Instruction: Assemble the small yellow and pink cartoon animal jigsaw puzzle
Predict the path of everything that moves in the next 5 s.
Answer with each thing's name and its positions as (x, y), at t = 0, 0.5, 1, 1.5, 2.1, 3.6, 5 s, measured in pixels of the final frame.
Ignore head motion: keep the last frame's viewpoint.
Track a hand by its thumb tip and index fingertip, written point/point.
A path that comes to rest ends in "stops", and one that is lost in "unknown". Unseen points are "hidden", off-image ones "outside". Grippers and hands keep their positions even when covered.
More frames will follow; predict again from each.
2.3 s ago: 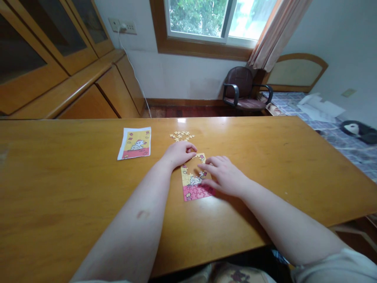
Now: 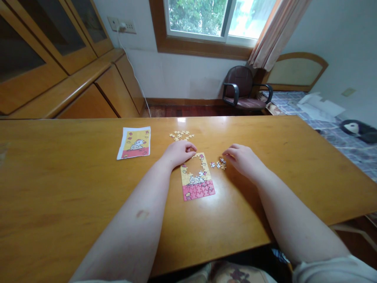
white and yellow puzzle piece: (223, 160) (223, 160) (226, 161) (204, 178) (195, 183) (195, 175) (195, 175)
right hand: (226, 155)/(223, 157) (228, 161)/(219, 160) (228, 162)/(228, 161) (206, 180)/(206, 181) (201, 204)/(199, 188) (195, 195)/(196, 177) (217, 157)/(213, 155)

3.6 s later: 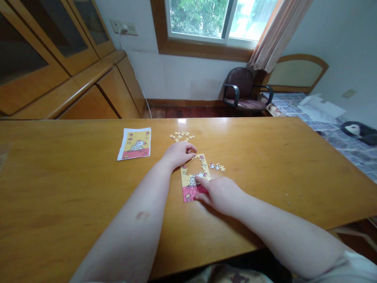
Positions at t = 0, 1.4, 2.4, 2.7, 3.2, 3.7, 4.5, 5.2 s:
white patterned puzzle piece: (218, 167) (218, 167) (218, 167) (219, 167) (219, 167) (201, 170) (201, 170) (204, 172)
right hand: (195, 197)/(197, 179) (217, 158)/(214, 156) (224, 168)/(221, 168) (224, 168)/(221, 167) (224, 170)/(222, 170) (206, 170)/(202, 171) (204, 170)/(201, 172) (211, 172)/(204, 174)

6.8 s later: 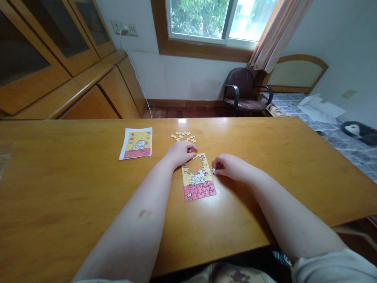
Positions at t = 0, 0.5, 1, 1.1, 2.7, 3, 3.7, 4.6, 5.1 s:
white patterned puzzle piece: (214, 170) (199, 172) (201, 173) (201, 173) (196, 170) (197, 171) (197, 171) hidden hidden
left hand: (195, 154)/(196, 152) (195, 154)/(196, 152) (195, 154)/(196, 153) (195, 154)/(197, 152) (196, 150)/(195, 150) (170, 131)/(174, 137) (169, 130)/(171, 138) stops
right hand: (215, 173)/(215, 170) (203, 174)/(200, 174) (203, 176)/(202, 177) (203, 176)/(202, 178) (201, 173)/(198, 169) (202, 153)/(200, 146) (201, 146)/(198, 141) (183, 158)/(181, 143) (171, 156)/(171, 139)

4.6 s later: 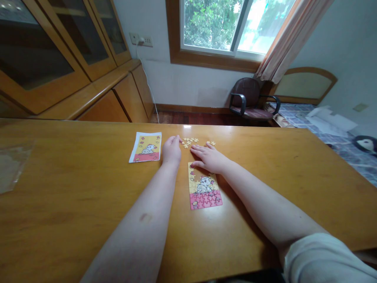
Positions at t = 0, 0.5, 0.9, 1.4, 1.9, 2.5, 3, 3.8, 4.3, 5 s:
bunch of yellow puzzle pieces: (192, 143) (191, 142) (195, 144) (196, 143) (210, 150) (222, 164) hidden hidden (226, 170) (226, 170)
left hand: (178, 136)/(180, 143) (177, 136)/(180, 142) (177, 136)/(180, 142) (178, 136)/(181, 142) (181, 137)/(182, 143) (181, 137)/(183, 143) (180, 137)/(183, 142) (180, 137)/(182, 142) (188, 140)/(190, 145) (199, 164)/(204, 163)
right hand: (191, 164)/(188, 150) (179, 161)/(179, 144) (189, 164)/(187, 147) (187, 159)/(186, 144) (205, 163)/(200, 149) (222, 181)/(215, 162) (211, 172)/(207, 157) (187, 152)/(189, 136) (213, 158)/(209, 146) (227, 160)/(227, 148)

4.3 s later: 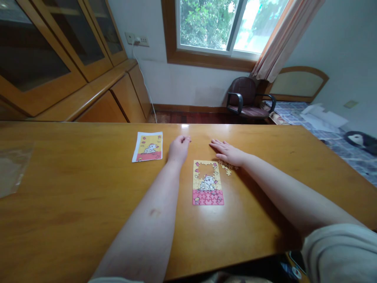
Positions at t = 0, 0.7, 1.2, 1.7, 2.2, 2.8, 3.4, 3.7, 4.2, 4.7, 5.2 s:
yellow puzzle piece: hidden hidden hidden hidden hidden hidden (225, 161) (225, 162) (225, 161) (205, 177) (207, 182)
left hand: (189, 139)/(191, 143) (201, 161)/(205, 161) (204, 159)/(205, 159) (204, 157)/(204, 158) (205, 154)/(204, 156) (205, 153)/(204, 155) (204, 153)/(204, 155) (205, 153)/(204, 155) (204, 154)/(203, 155) (203, 159)/(204, 159) (203, 159)/(203, 159)
right hand: (214, 155)/(209, 144) (227, 157)/(227, 145) (226, 159)/(222, 147) (236, 159)/(234, 161) (229, 162)/(225, 160) (227, 164)/(223, 163) (227, 164)/(226, 163) (228, 164)/(226, 165) (230, 163)/(225, 163) (209, 183)/(205, 180) (210, 185)/(208, 184)

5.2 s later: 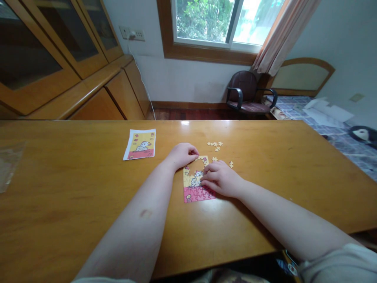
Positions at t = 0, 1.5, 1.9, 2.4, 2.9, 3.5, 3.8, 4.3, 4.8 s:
yellow puzzle piece: (201, 180) (194, 174) stops
right hand: (202, 184)/(201, 182) (197, 191)/(193, 178) (197, 190)/(194, 178) (196, 194)/(190, 175) (196, 195)/(191, 175) (228, 165)/(222, 164) (227, 166)/(223, 167) (227, 166)/(223, 166) (228, 166)/(224, 164)

